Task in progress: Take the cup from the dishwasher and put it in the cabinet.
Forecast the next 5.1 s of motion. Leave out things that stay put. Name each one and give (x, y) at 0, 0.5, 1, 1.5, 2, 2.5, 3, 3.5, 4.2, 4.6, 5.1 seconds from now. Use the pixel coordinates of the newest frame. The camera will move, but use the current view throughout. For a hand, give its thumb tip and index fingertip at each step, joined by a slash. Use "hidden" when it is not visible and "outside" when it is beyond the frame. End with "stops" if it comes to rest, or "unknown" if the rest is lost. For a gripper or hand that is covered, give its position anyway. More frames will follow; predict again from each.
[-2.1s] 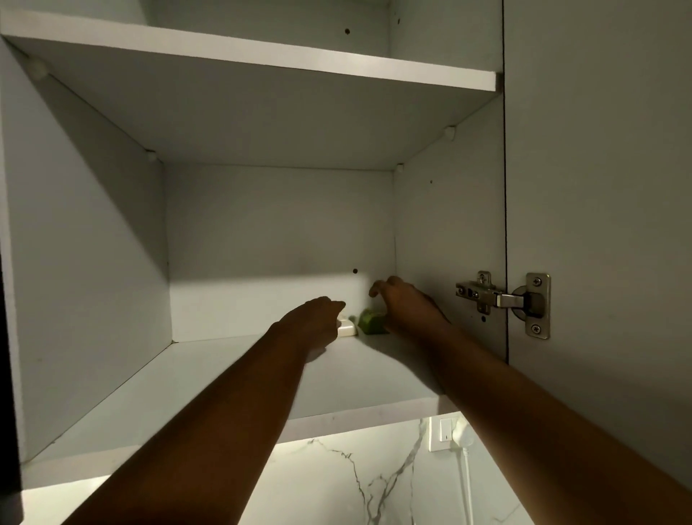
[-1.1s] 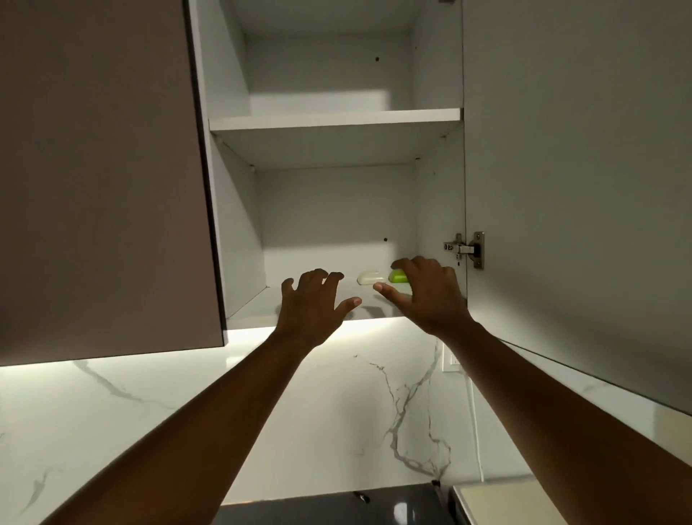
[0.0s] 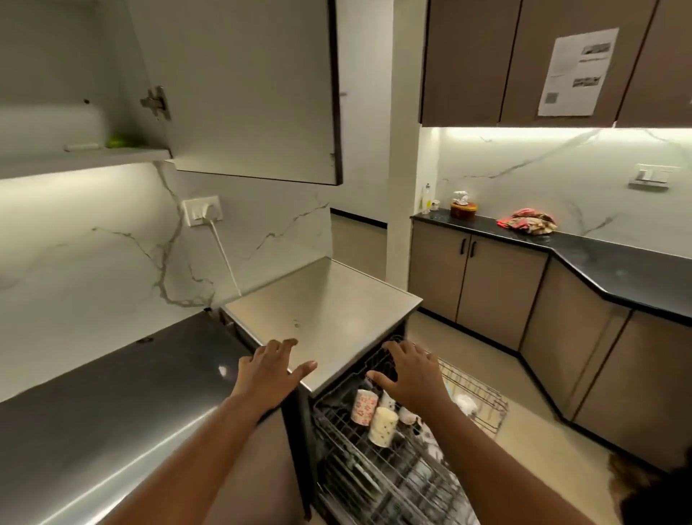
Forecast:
red floral mug: (364, 407) (364, 407) (364, 407) (364, 407) (364, 407) (360, 408) (362, 402) (407, 415) (299, 457) (177, 373) (50, 191)
cream lattice-patterned mug: (383, 427) (383, 427) (383, 427) (383, 427) (383, 427) (385, 427) (375, 431) (374, 433) (198, 522) (5, 432) outside
left hand: (315, 360)/(297, 339) (412, 434)/(385, 407) (404, 410)/(384, 390) (407, 405)/(383, 391) (406, 405)/(378, 394) (398, 417)/(371, 408) (397, 416)/(369, 411) (402, 426)/(370, 415) (254, 491)/(152, 492) (69, 392)/outside outside
right hand: (370, 371)/(385, 345) (474, 441)/(477, 411) (468, 419)/(471, 399) (445, 399)/(446, 385) (407, 387)/(406, 378) (366, 400)/(359, 381) (367, 401)/(360, 382) (413, 417)/(403, 392) (308, 484)/(280, 417) (157, 381)/(142, 320) (13, 176)/(26, 143)

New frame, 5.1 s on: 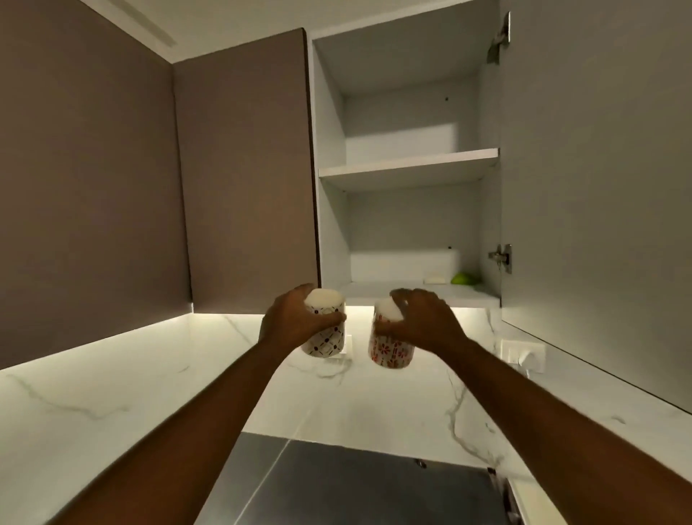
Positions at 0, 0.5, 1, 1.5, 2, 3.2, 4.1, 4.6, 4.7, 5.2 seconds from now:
red floral mug: (390, 336) (394, 268) (402, 277) (401, 276) (399, 277) (366, 275) (353, 272) stops
cream lattice-patterned mug: (324, 322) (345, 260) (360, 269) (365, 273) (368, 270) hidden (366, 268) stops
left hand: (344, 315)/(319, 290) (358, 252)/(340, 241) (370, 258)/(354, 252) (376, 262)/(360, 258) (378, 260)/(362, 259) (356, 272)/(347, 253) (356, 272)/(346, 261) (379, 286)/(371, 270) (386, 291)/(379, 276) (412, 370)/(412, 348)
right hand: (373, 324)/(392, 296) (375, 256)/(394, 248) (380, 263)/(401, 250) (379, 262)/(400, 251) (382, 260)/(398, 258) (356, 269)/(369, 256) (360, 247)/(374, 247) (382, 268)/(396, 267) (387, 272)/(402, 270) (433, 348)/(453, 335)

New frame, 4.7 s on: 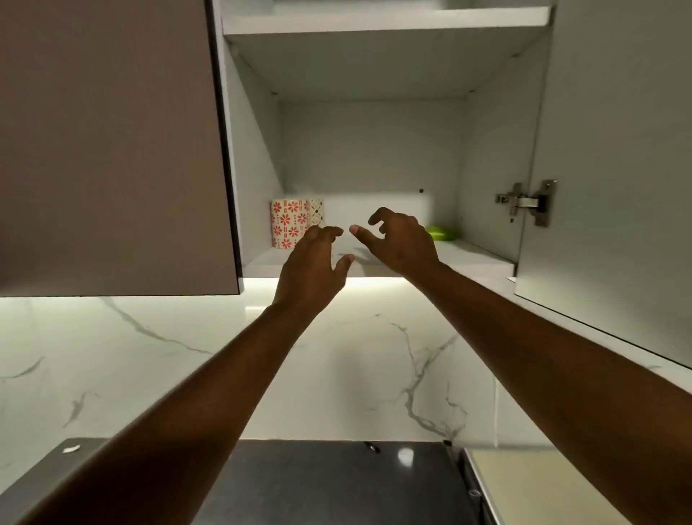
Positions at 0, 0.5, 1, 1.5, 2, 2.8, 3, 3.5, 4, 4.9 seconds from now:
left hand: (351, 255)/(338, 229) (411, 400)/(408, 359) outside unknown
right hand: (352, 224)/(372, 221) (451, 364)/(481, 335) outside unknown

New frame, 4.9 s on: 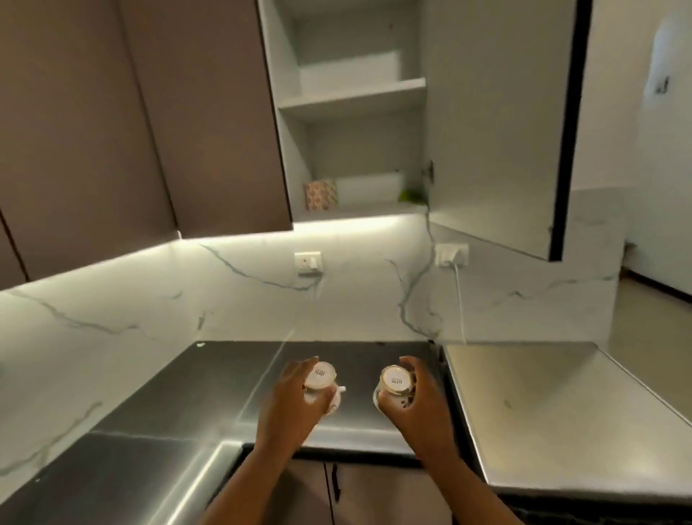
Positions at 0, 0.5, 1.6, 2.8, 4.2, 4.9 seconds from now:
small white cup with orange print: (322, 386) (313, 233) (348, 196) (352, 199) (347, 195) (347, 195)
small white cup with blue flower: (395, 386) (377, 237) (362, 192) stops
left hand: (335, 390)/(322, 361) (322, 229)/(308, 214) (352, 191)/(346, 185) (349, 195)/(347, 187) (357, 198)/(348, 189) (347, 239)/(338, 223)
right hand: (379, 398)/(396, 365) (364, 244)/(381, 222) (356, 194)/(370, 184) (365, 193)/(366, 188) (376, 192)/(381, 183) (372, 231)/(382, 217)

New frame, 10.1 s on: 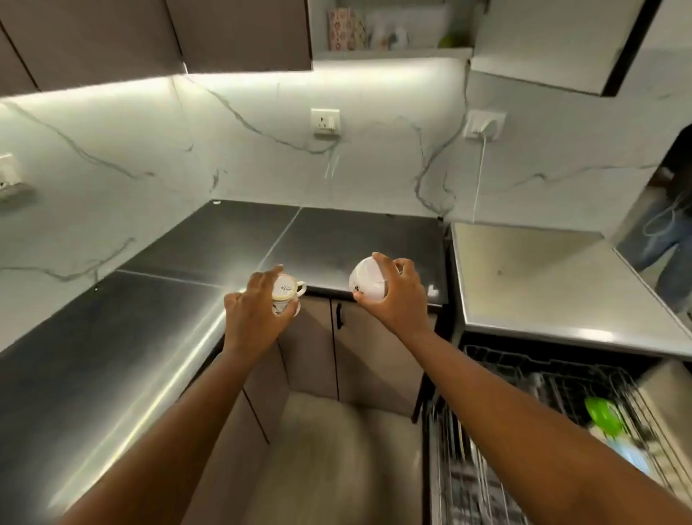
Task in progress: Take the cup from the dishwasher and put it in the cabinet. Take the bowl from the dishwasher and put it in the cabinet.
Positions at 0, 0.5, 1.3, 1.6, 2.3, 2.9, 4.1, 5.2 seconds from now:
small white cup with dark print: (285, 293) (319, 125) (370, 6) (385, 19) (391, 34) (388, 33) (370, 29) hidden
white floral bowl: (369, 279) (388, 126) (419, 14) (426, 27) (433, 32) (428, 36) (408, 30) hidden
left hand: (297, 300)/(281, 270) (326, 120)/(316, 99) outside (394, 10)/outside (400, 32)/(391, 29) (401, 37)/(387, 23) (440, 80)/(440, 59) (599, 391)/(609, 374)
right hand: (356, 294)/(374, 259) (374, 136)/(398, 101) (410, 28)/(435, 0) (418, 37)/(442, 19) (427, 42)/(447, 29) (426, 42)/(441, 26) (451, 99)/(463, 88) (648, 476)/(685, 487)

